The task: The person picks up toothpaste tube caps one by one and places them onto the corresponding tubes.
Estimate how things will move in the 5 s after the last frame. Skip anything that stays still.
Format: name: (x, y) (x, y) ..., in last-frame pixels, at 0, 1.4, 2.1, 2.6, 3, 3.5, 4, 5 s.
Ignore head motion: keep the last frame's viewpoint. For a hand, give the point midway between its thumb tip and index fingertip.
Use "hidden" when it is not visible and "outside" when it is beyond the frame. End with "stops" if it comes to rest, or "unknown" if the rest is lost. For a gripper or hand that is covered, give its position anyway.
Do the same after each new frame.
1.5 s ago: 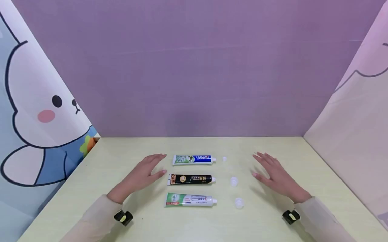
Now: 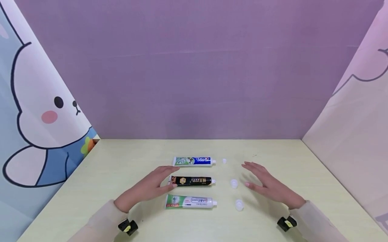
left hand: (176, 176) (184, 186) (190, 190) (192, 194) (194, 199) (194, 201) (192, 203) (192, 205)
right hand: (244, 175) (239, 188) (238, 196) (237, 200) (238, 202) (239, 204) (238, 205) (236, 207)

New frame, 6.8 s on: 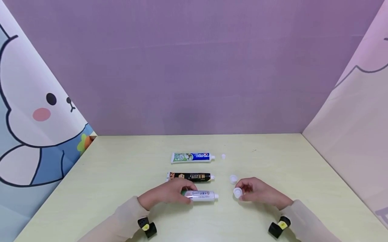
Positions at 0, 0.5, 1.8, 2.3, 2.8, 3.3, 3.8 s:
white and green toothpaste tube: (193, 196) (193, 193) (194, 182) (196, 181) (197, 180) stops
large white toothpaste cap: (238, 193) (238, 192) (230, 182) (228, 181) (227, 179) stops
left hand: (193, 200) (192, 197) (194, 185) (196, 184) (198, 184) stops
right hand: (237, 197) (238, 196) (229, 186) (226, 183) (224, 182) stops

